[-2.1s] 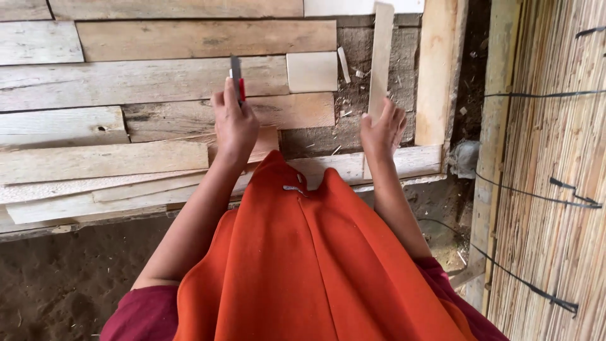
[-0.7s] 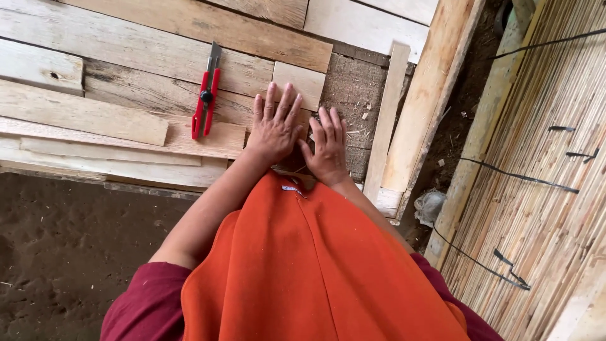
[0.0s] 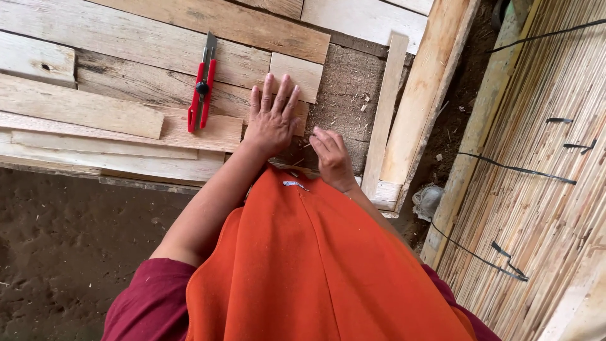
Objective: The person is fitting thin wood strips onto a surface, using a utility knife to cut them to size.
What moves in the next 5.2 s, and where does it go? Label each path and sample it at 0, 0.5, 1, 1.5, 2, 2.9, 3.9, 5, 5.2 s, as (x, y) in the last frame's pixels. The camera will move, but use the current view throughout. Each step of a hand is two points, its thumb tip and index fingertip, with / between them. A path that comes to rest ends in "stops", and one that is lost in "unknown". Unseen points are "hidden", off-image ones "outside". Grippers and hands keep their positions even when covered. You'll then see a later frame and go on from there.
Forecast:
red utility knife: (202, 86) (202, 86) (202, 86) (202, 86) (202, 86) (202, 86) (202, 86) (181, 101) (179, 100)
long tan wood strip: (106, 134) (106, 134) (106, 134) (106, 134) (78, 133) (114, 107) (265, 81) (105, 97) (102, 96)
left hand: (299, 118)/(296, 89) (298, 118)/(294, 88) (297, 118)/(294, 88) (297, 118)/(290, 87) (245, 148)/(246, 135) (152, 145)/(142, 137) (215, 140)/(213, 126) (75, 178)/(64, 164) (71, 176)/(61, 161)
right hand: (314, 141)/(310, 136) (344, 153)/(340, 144) (327, 131)/(319, 130) (335, 147)/(326, 129) (272, 136)/(263, 130) (221, 140)/(207, 131) (314, 128)/(309, 125) (175, 113)/(187, 85) (175, 116)/(188, 79)

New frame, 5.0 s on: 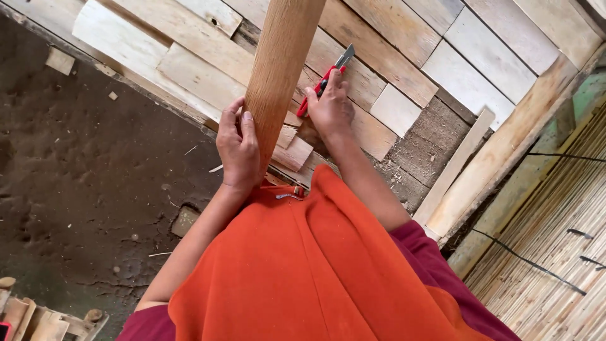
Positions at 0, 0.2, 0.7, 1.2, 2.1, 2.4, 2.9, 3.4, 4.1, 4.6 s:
red utility knife: (324, 83) (324, 82) (346, 133) (442, 177) (351, 125) (434, 147) (475, 185) (487, 166) (492, 158) (490, 166)
narrow grey-beige wood slat: (454, 168) (454, 168) (454, 168) (454, 168) (317, 156) (288, 91) stops
long tan wood strip: (284, 52) (286, 50) (343, 79) (429, 131) (320, 74) (432, 109) (530, 191) (535, 173) (532, 156) (533, 162)
left hand: (248, 112)/(245, 95) (249, 109)/(246, 92) (305, 119)/(308, 103) (389, 161)/(397, 148) (313, 119)/(316, 97) (383, 131)/(398, 115) (428, 180)/(457, 157) (436, 154)/(455, 130) (459, 143)/(466, 118) (460, 150)/(468, 125)
right hand: (308, 90)/(333, 73) (310, 93)/(338, 69) (352, 130)/(352, 111) (422, 179)/(446, 184) (335, 129)/(337, 124) (410, 147)/(417, 139) (460, 175)/(463, 172) (477, 154)/(481, 156) (480, 147)/(490, 151) (478, 156)/(486, 162)

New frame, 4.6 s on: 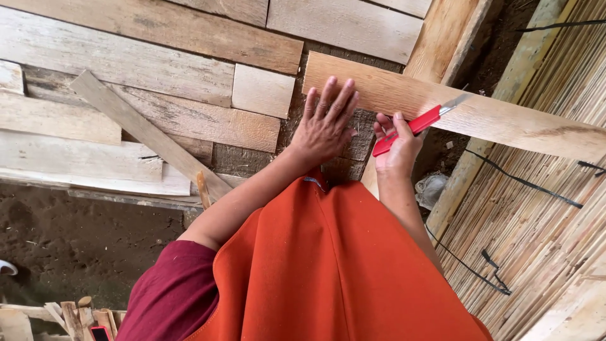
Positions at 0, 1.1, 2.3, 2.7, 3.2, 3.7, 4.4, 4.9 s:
red utility knife: (418, 123) (411, 121) (411, 120) (389, 97) (394, 95) (405, 96) (412, 107) (400, 122)
long tan wood strip: (456, 112) (455, 113) (449, 105) (450, 104) (450, 106) (449, 105) (446, 104) (441, 114)
left hand: (356, 130)/(356, 94) (348, 120)/(352, 89) (348, 118)/(350, 84) (345, 118)/(348, 84) (348, 118)/(351, 83) (351, 115)/(351, 81) (356, 119)/(365, 85) (337, 115)/(379, 88)
right hand: (398, 115)/(421, 112) (392, 113)/(410, 109) (395, 118)/(389, 120) (385, 109)/(407, 73) (389, 107)/(407, 74) (392, 100)/(399, 94) (392, 104)/(408, 105) (397, 119)/(400, 121)

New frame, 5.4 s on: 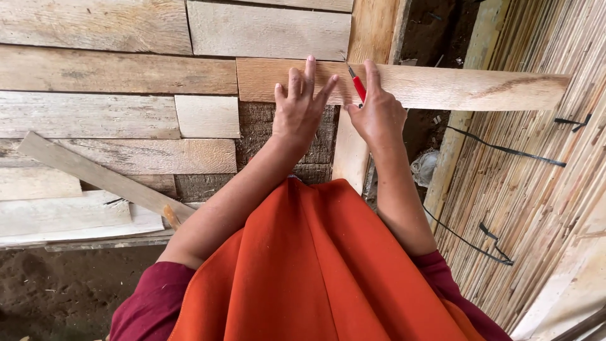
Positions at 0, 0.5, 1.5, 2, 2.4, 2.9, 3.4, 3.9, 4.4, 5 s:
red utility knife: (361, 92) (357, 100) (350, 113) (348, 132) (345, 144) (349, 116) (349, 115) (350, 132) (350, 149) (348, 112)
right hand: (348, 104)/(371, 57) (350, 99)/(357, 94) (348, 98)/(354, 97) (344, 119)/(354, 116) (342, 138)/(348, 135) (346, 104)/(354, 102) (345, 99)/(353, 99) (343, 119)/(356, 111) (348, 134)/(353, 134) (342, 104)/(350, 98)

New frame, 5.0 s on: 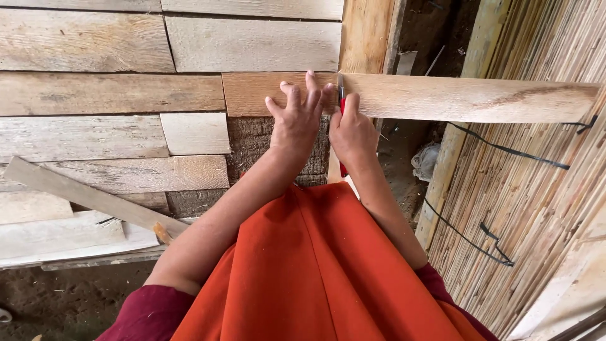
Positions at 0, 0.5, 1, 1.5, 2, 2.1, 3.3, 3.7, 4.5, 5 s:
red utility knife: (343, 118) (342, 119) (345, 123) (345, 143) (337, 159) (343, 156) (427, 174) (386, 185) (355, 104) (351, 116)
long tan wood strip: (411, 98) (410, 98) (411, 98) (413, 99) (460, 101) (480, 97) (481, 142) (420, 154) (395, 147) (395, 147)
short tan wood piece: hidden hidden hidden hidden (280, 96) (287, 89) (284, 101) (292, 106) (287, 98) (284, 97)
left hand: (293, 118)/(325, 83) (292, 120)/(325, 82) (292, 121)/(325, 82) (293, 119)/(324, 83) (295, 120)/(325, 83) (294, 120)/(326, 83) (294, 118)/(321, 80) (299, 116)/(316, 103) (317, 125)/(328, 92) (316, 125)/(326, 92)
right hand: (336, 111)/(344, 104) (336, 110)/(343, 104) (336, 108)/(343, 104) (337, 131)/(341, 130) (334, 153)/(335, 153) (333, 161)/(336, 161) (441, 153)/(439, 150) (391, 167)/(389, 164) (352, 104)/(360, 103) (347, 105)/(354, 103)

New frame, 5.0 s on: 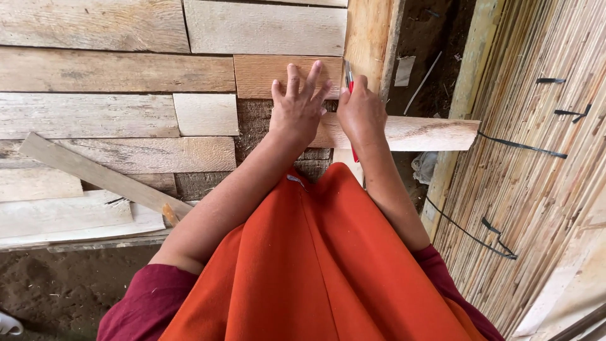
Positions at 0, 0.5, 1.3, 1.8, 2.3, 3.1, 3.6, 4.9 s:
red utility knife: (351, 102) (353, 114) (346, 130) (341, 119) (332, 118) (333, 116) (344, 133) (289, 160)
long tan wood strip: (390, 134) (390, 134) (397, 129) (379, 117) (369, 110) (368, 112) (370, 140) (378, 134)
left hand: (317, 110)/(327, 79) (314, 111)/(329, 78) (312, 102)/(331, 74) (299, 145)/(294, 114) (313, 145)/(302, 114) (311, 146)/(305, 114) (298, 147)/(301, 127) (325, 158)/(324, 143)
right hand: (347, 91)/(354, 90) (346, 102)/(357, 92) (344, 145)/(349, 106) (342, 129)/(339, 97) (332, 128)/(327, 94) (333, 130)/(328, 94) (339, 156)/(340, 120) (273, 147)/(284, 140)

